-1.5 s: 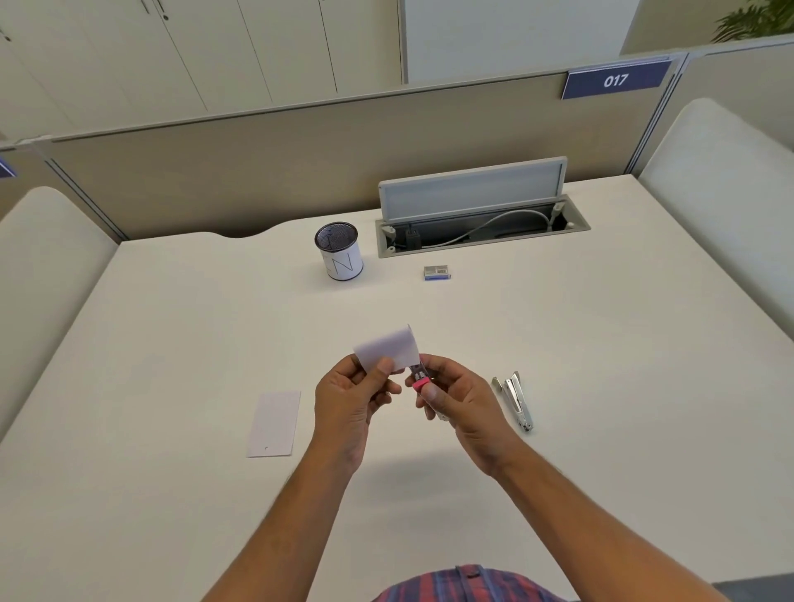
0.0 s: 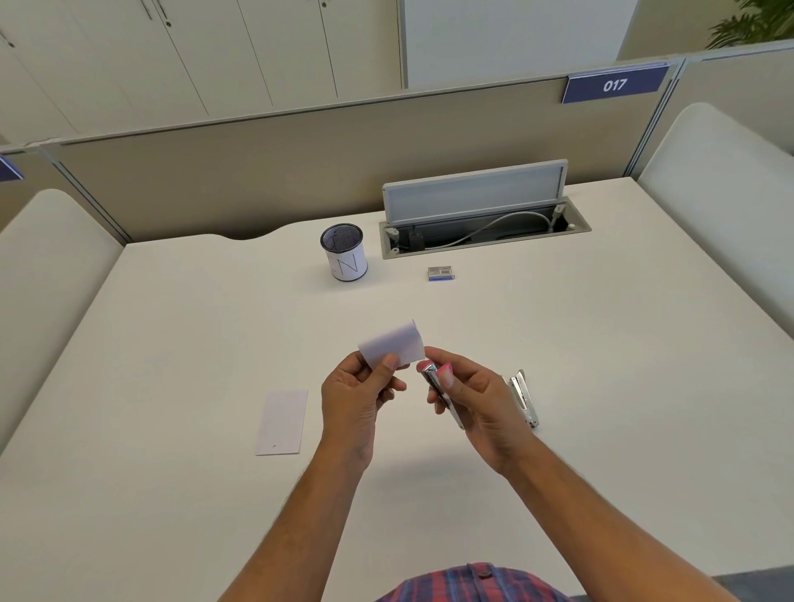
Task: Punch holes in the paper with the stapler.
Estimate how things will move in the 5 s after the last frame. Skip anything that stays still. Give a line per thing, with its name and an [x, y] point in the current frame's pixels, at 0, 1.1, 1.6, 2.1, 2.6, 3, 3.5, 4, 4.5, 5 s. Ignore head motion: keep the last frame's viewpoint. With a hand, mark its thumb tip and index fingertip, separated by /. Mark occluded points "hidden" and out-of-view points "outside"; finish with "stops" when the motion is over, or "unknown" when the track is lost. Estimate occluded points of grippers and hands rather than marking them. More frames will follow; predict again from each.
folded white paper: [392, 345] [399, 346] [392, 346] [390, 348] [390, 349] [388, 351] [388, 349] [397, 353] [413, 365] [423, 369]
pink and metal stapler: [443, 391] [439, 390] [442, 386] [444, 402] [449, 426] [444, 411] [429, 402] [426, 398] [431, 402] [441, 404]
left hand: [392, 361]/[391, 352] [398, 362]/[396, 349] [391, 363]/[390, 353] [389, 364]/[386, 354] [389, 365]/[388, 357] [389, 367]/[387, 360] [388, 366]/[389, 361] [397, 370]/[397, 364] [413, 377]/[403, 379] [419, 372]/[414, 378]
right hand: [440, 371]/[425, 353] [421, 396]/[424, 365] [412, 394]/[431, 364] [453, 360]/[418, 373] [433, 372]/[418, 389] [439, 374]/[419, 369] [406, 405]/[410, 376] [408, 403]/[410, 374] [416, 394]/[411, 380] [422, 392]/[419, 385]

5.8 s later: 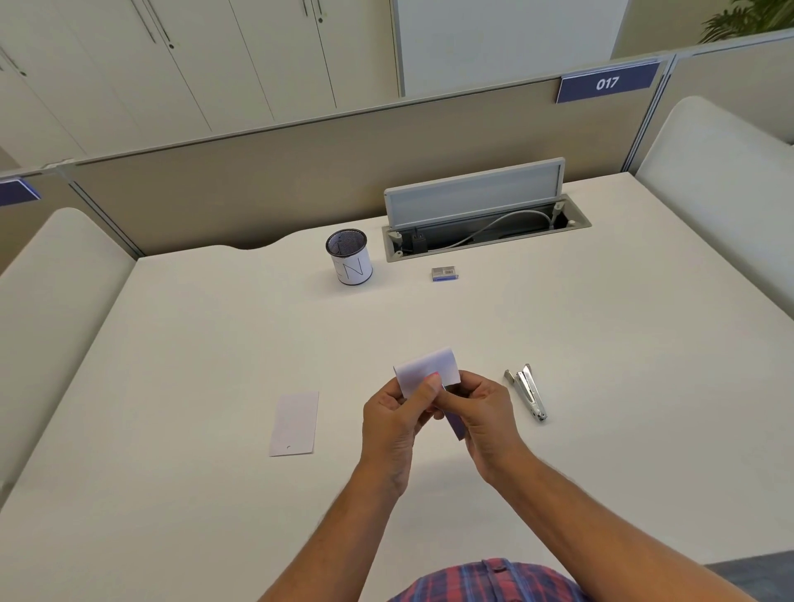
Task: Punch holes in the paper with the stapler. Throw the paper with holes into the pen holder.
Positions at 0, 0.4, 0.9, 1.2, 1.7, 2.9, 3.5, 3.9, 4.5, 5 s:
folded white paper: [427, 371] [428, 372] [407, 356] [410, 376] [432, 371] [392, 336] [357, 247] [352, 232] [343, 242] [347, 239]
pink and metal stapler: [453, 411] [454, 412] [478, 374] [465, 383] [487, 383] [445, 358] [397, 251] [380, 222] [365, 226] [379, 293]
left hand: [437, 381]/[442, 383] [438, 380]/[441, 384] [396, 373]/[416, 372] [428, 417]/[429, 407] [396, 369]/[429, 386] [374, 340]/[381, 349] [340, 263]/[335, 261] [345, 265]/[336, 246] [351, 267]/[342, 249] [374, 300]/[370, 284]
right hand: [425, 391]/[428, 392] [426, 390]/[430, 393] [454, 354]/[448, 356] [433, 370]/[424, 377] [447, 364]/[456, 372] [411, 348]/[416, 361] [368, 254]/[376, 258] [362, 235]/[373, 225] [345, 230]/[360, 233] [362, 266]/[369, 296]

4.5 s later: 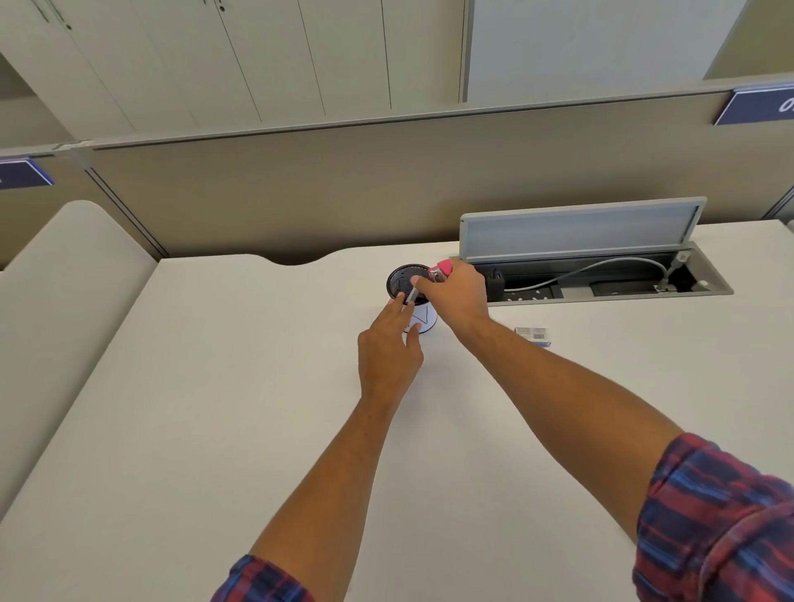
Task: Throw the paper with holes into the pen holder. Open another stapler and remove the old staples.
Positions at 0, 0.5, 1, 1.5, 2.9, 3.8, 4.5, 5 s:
folded white paper: [413, 293] [428, 301] hidden hidden hidden hidden hidden hidden
pink and metal stapler: [443, 271] [463, 384] [491, 506] [472, 560] [533, 565] [554, 583] [546, 579] [546, 579]
left hand: [418, 325]/[408, 298] [460, 401]/[456, 374] [496, 516]/[486, 485] [483, 561]/[468, 539] [516, 557]/[529, 578] [550, 546]/[552, 562] [653, 568]/[699, 576] [668, 549]/[674, 525]
right hand: [416, 274]/[434, 279] [448, 349]/[445, 378] [488, 468]/[465, 475] [471, 541]/[454, 533] [520, 528]/[566, 581] [578, 538]/[591, 577] [673, 578]/[687, 582] [687, 577]/[693, 582]

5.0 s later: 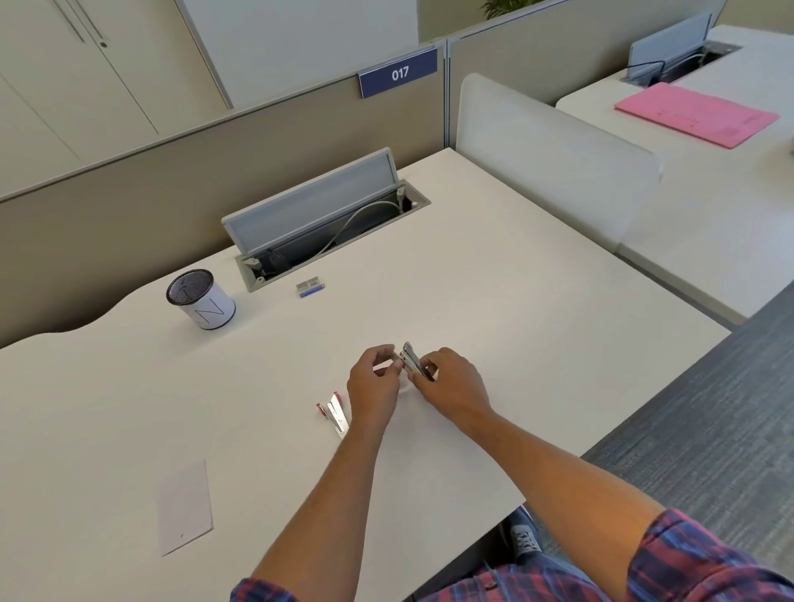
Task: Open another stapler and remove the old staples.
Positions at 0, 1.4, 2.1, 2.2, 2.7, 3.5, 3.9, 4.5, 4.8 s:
silver stapler: [413, 362] [291, 378] [288, 369] [286, 372] [287, 396] [280, 411] [272, 423] [275, 403] [277, 402]
left hand: [397, 363]/[395, 349] [284, 379]/[298, 382] [235, 393]/[239, 387] [238, 395]/[241, 388] [285, 403]/[277, 373] [282, 420]/[288, 384] [288, 403]/[271, 411] [251, 401]/[253, 417] [257, 402]/[256, 417]
right hand: [413, 373]/[421, 375] [286, 369]/[286, 382] [333, 327]/[306, 343] [327, 333]/[306, 350] [302, 363]/[282, 383] [287, 375]/[277, 400] [277, 373]/[273, 398] [263, 365]/[266, 390] [272, 367]/[269, 394]

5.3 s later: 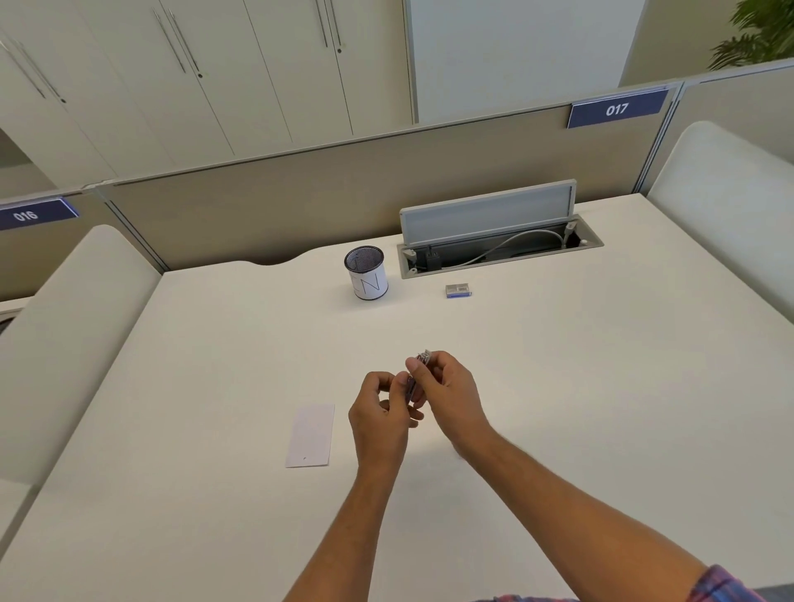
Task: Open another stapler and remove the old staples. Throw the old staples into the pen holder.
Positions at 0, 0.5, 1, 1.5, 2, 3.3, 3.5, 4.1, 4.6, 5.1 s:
silver stapler: [416, 380] [415, 379] [426, 379] [431, 382] [429, 411] [428, 390] [430, 390] [424, 391] [422, 400] [422, 400]
left hand: [398, 372]/[401, 389] [393, 375]/[404, 388] [410, 368]/[416, 381] [400, 366]/[417, 378] [412, 400]/[419, 407] [400, 394]/[412, 390] [399, 394]/[413, 390] [400, 379]/[409, 378] [398, 348]/[399, 346] [399, 343]/[399, 346]
right hand: [411, 360]/[415, 375] [413, 359]/[413, 368] [431, 355]/[426, 370] [441, 351]/[426, 365] [448, 378]/[431, 385] [449, 383]/[450, 383] [453, 379]/[452, 382] [432, 367]/[442, 370] [411, 341]/[407, 341] [410, 339]/[403, 343]

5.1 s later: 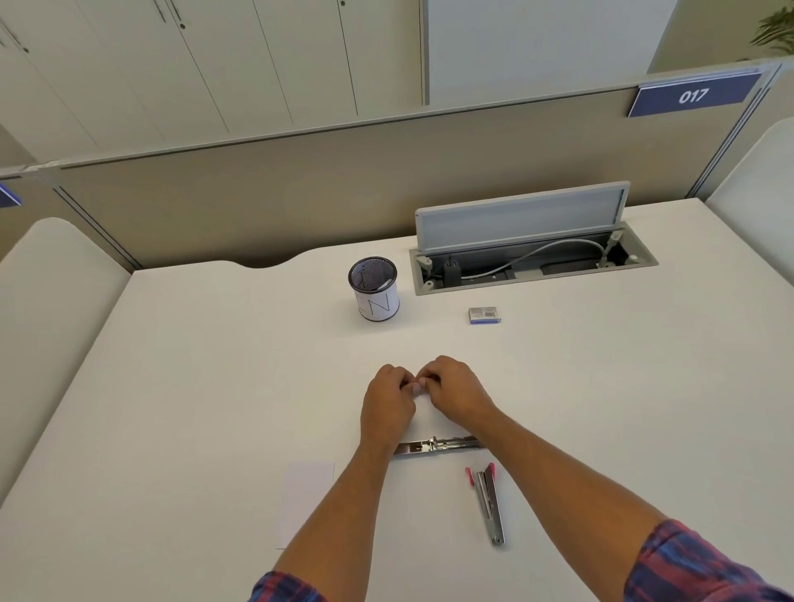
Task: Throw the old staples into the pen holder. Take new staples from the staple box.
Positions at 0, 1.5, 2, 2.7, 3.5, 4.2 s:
small clump of old staples: [417, 382] [370, 285] [372, 283] hidden hidden hidden
small white and blue staple box: [484, 315] [484, 315] [484, 315] [483, 317] [482, 318] [470, 326]
left hand: [413, 385]/[413, 388] [366, 292]/[365, 286] [366, 289]/[366, 284] [435, 300]/[436, 296] [476, 327]/[477, 310] [452, 335]/[458, 317]
right hand: [427, 379]/[418, 383] [375, 275]/[371, 276] [378, 275]/[373, 276] [442, 301]/[436, 297] [490, 320]/[486, 310] [496, 327]/[488, 315]

